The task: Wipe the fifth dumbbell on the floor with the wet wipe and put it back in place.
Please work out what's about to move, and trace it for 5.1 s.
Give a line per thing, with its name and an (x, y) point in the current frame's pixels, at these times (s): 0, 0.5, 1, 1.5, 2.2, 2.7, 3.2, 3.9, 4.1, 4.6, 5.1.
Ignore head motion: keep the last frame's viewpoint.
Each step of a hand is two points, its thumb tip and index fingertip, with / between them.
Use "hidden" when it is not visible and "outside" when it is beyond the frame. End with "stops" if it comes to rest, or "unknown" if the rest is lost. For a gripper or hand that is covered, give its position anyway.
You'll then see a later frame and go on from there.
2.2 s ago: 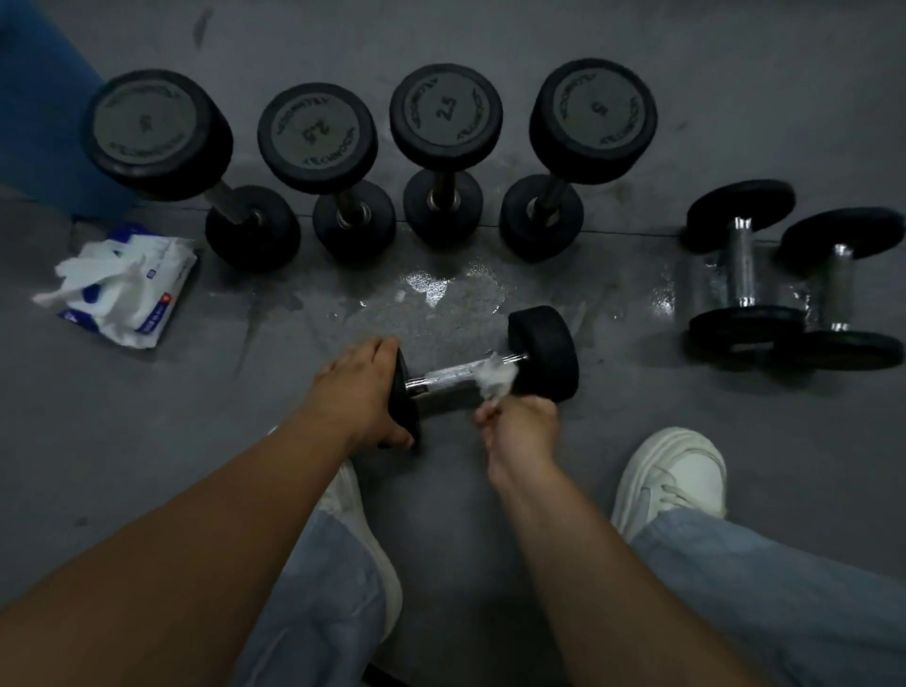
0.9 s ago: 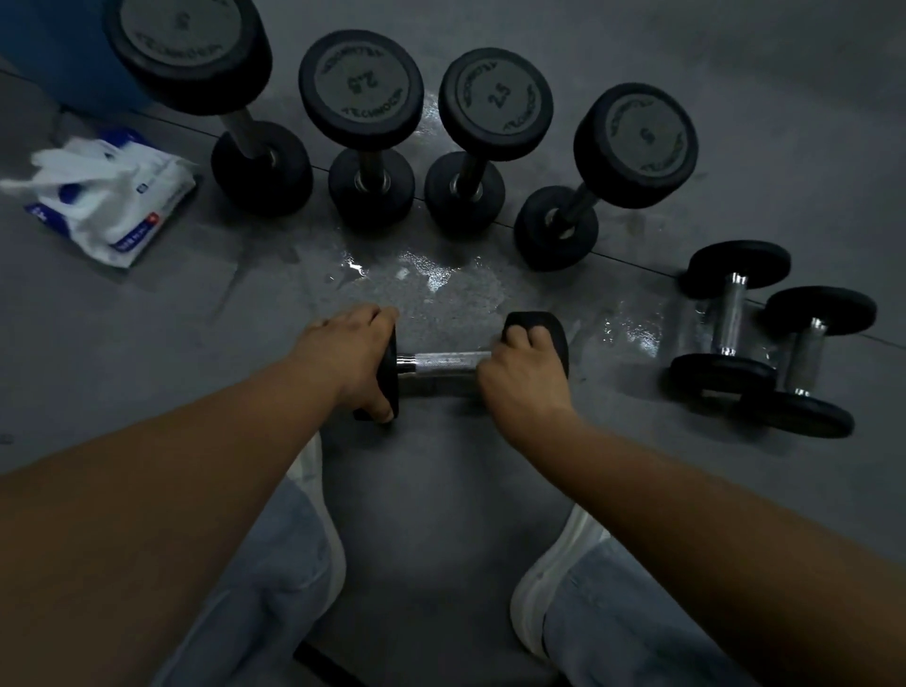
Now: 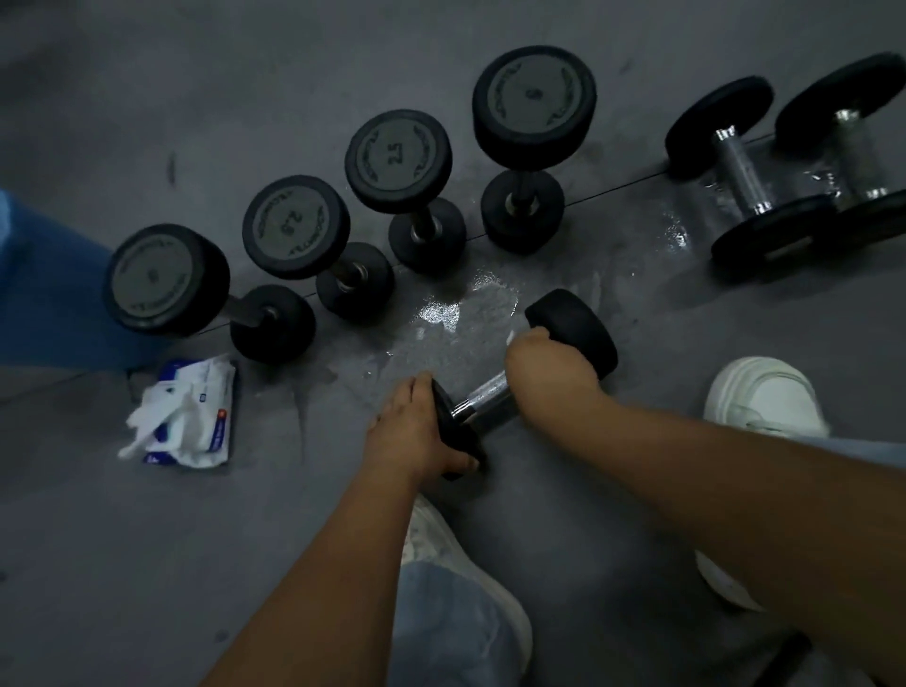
crumpled white wet wipe: (511, 339) (511, 360) (512, 381) (512, 404) (548, 376) (526, 357) (535, 395) (535, 388) (522, 386) (535, 343) (532, 359)
right hand: (538, 362)/(529, 341) (517, 346)/(512, 339) (506, 351)/(500, 348) (518, 396)/(513, 403) (546, 373)/(540, 363) (535, 323)/(537, 352) (544, 376)/(543, 379) (536, 386)/(544, 371) (529, 398)/(513, 397) (529, 369)/(525, 331) (533, 363)/(533, 341)

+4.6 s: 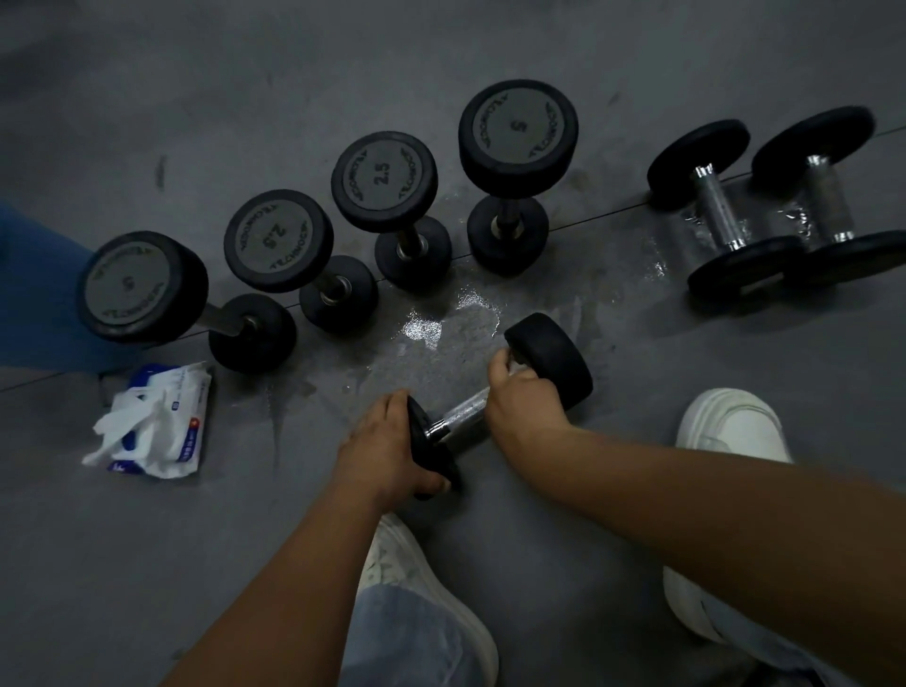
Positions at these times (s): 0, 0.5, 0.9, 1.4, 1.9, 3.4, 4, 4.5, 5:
crumpled white wet wipe: (512, 367) (509, 382) (506, 394) (502, 409) (508, 399) (511, 382) (506, 383) (513, 394) (512, 394)
right hand: (505, 392)/(503, 354) (509, 387)/(511, 364) (515, 385)/(518, 364) (513, 403)/(506, 386) (515, 370)/(510, 375) (501, 351)/(499, 370) (502, 349)/(499, 368) (506, 367)/(505, 377) (506, 369)/(504, 375)

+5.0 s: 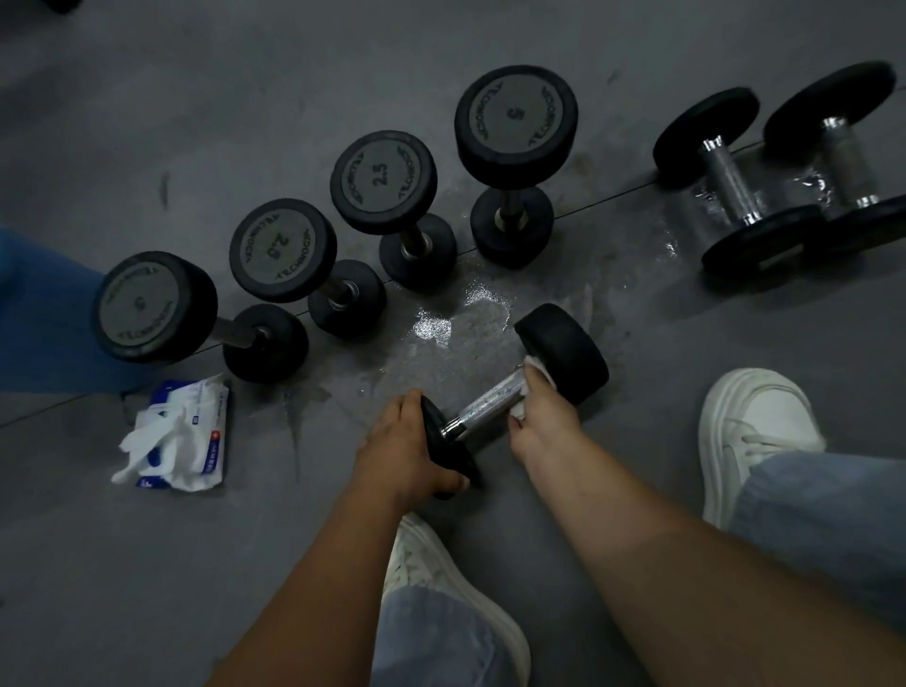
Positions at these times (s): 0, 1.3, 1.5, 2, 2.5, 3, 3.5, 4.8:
crumpled white wet wipe: (527, 388) (520, 359) (516, 362) (516, 368) (542, 393) (497, 419) (476, 390) (476, 394)
right hand: (519, 364)/(517, 369) (516, 379)/(504, 358) (539, 412)/(514, 358) (535, 420)/(510, 366) (537, 395)/(527, 376) (510, 423)/(500, 415) (475, 423)/(465, 422) (484, 388)/(488, 390)

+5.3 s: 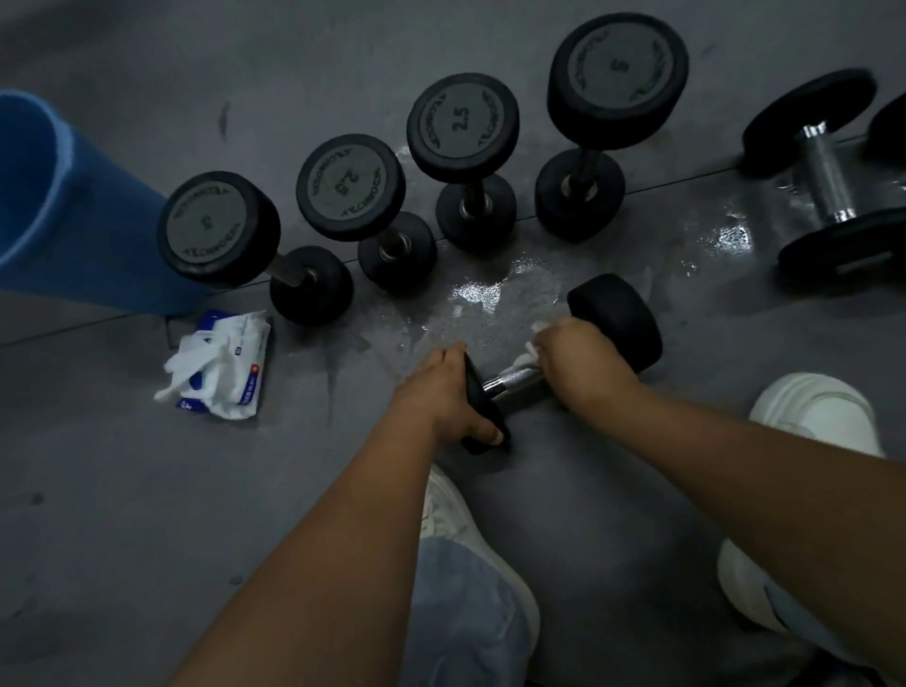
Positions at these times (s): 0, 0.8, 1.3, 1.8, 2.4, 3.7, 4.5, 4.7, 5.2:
black dumbbell with chrome handle: (538, 370) (541, 362) (566, 390) (569, 375) (569, 370) (561, 364) (586, 380) (582, 364) (573, 355)
crumpled white wet wipe: (529, 351) (514, 354) (536, 385) (550, 359) (531, 375) (550, 355) (547, 379) (525, 386) (516, 376)
left hand: (500, 441)/(459, 337) (499, 439)/(460, 338) (514, 444)/(492, 381) (531, 441)/(491, 357) (539, 452)/(490, 354) (527, 442)/(481, 339) (527, 431)/(499, 352) (523, 403)/(497, 343) (526, 434)/(487, 332)
right hand: (526, 351)/(535, 355) (515, 374)/(507, 357) (561, 406)/(550, 391) (564, 398)/(540, 361) (542, 386)/(525, 361) (572, 374)/(549, 323) (549, 386)/(549, 373) (546, 399)/(524, 384) (537, 381)/(517, 354)

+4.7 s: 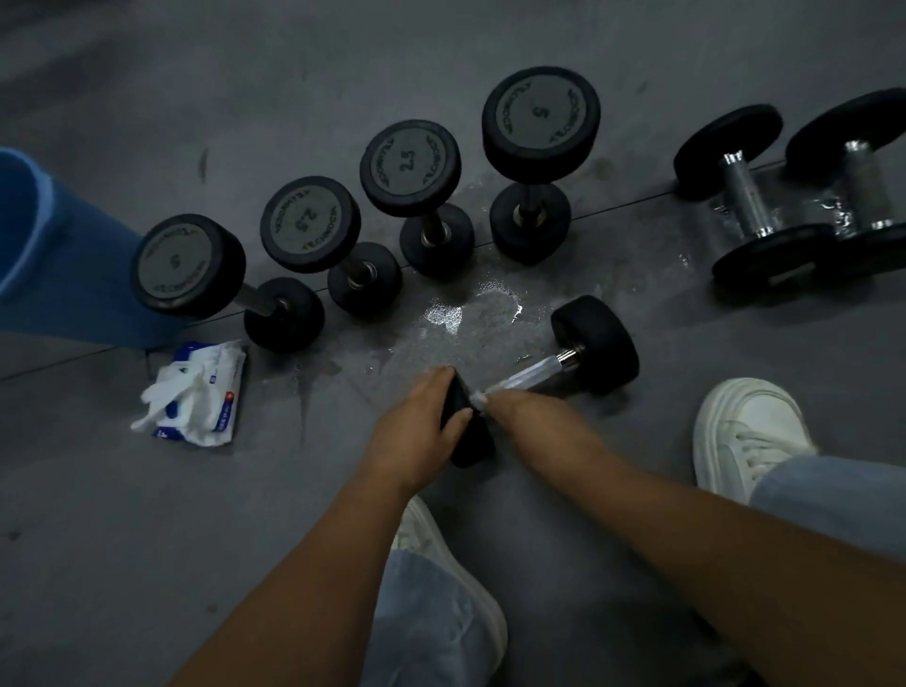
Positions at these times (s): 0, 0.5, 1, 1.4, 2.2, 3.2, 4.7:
crumpled white wet wipe: (478, 401) (470, 391) (504, 353) (497, 372) (528, 383) (524, 350) (538, 371)
left hand: (476, 417)/(451, 362) (483, 447)/(443, 352) (482, 445)/(442, 349) (481, 445)/(442, 348) (481, 446)/(468, 368) (484, 442)/(452, 346) (499, 442)/(470, 367)
right hand: (498, 413)/(478, 399) (489, 396)/(472, 372) (524, 374)/(508, 349) (526, 389)/(491, 349) (560, 400)/(541, 384) (525, 357)/(517, 344) (552, 405)/(531, 367)

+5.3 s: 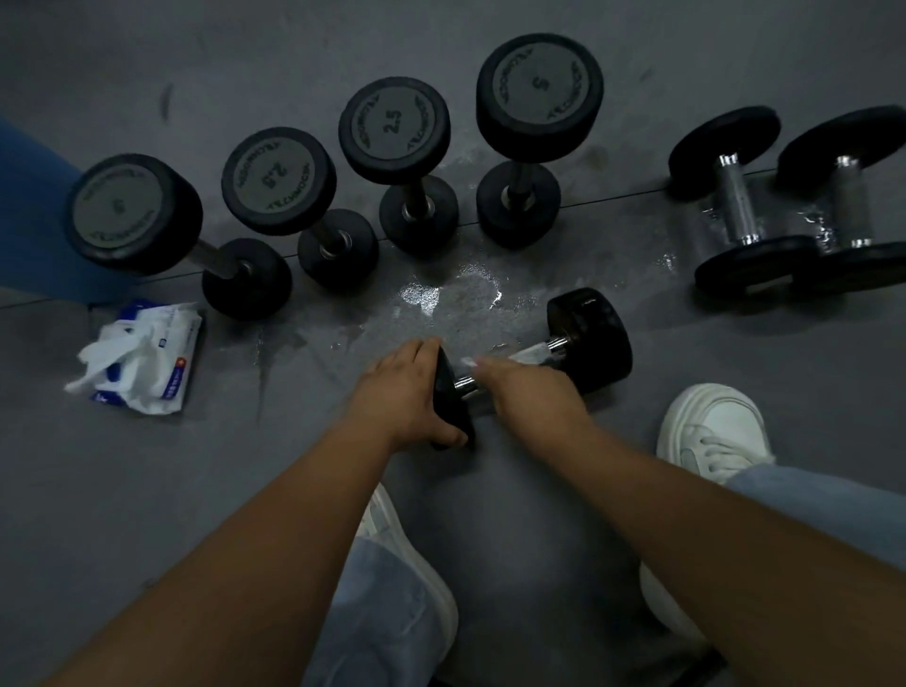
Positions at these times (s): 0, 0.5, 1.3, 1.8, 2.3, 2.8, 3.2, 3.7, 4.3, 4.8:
crumpled white wet wipe: (471, 367) (493, 353) (514, 351) (487, 369) (489, 377) (487, 381) (499, 365) (514, 345) (497, 351) hidden
left hand: (464, 441)/(437, 336) (460, 420)/(424, 332) (463, 432)/(441, 338) (460, 428)/(439, 330) (462, 434)/(433, 324) (467, 420)/(444, 343) (467, 419)/(444, 344) (464, 414)/(442, 341) (476, 429)/(437, 332) (476, 435)/(442, 355)
right hand: (492, 374)/(471, 353) (519, 370)/(500, 340) (524, 349)/(528, 349) (497, 375)/(488, 374) (491, 379)/(491, 361) (480, 390)/(476, 361) (493, 405)/(483, 393) (525, 364)/(522, 333) (508, 353)/(498, 345) (520, 357)/(508, 352)

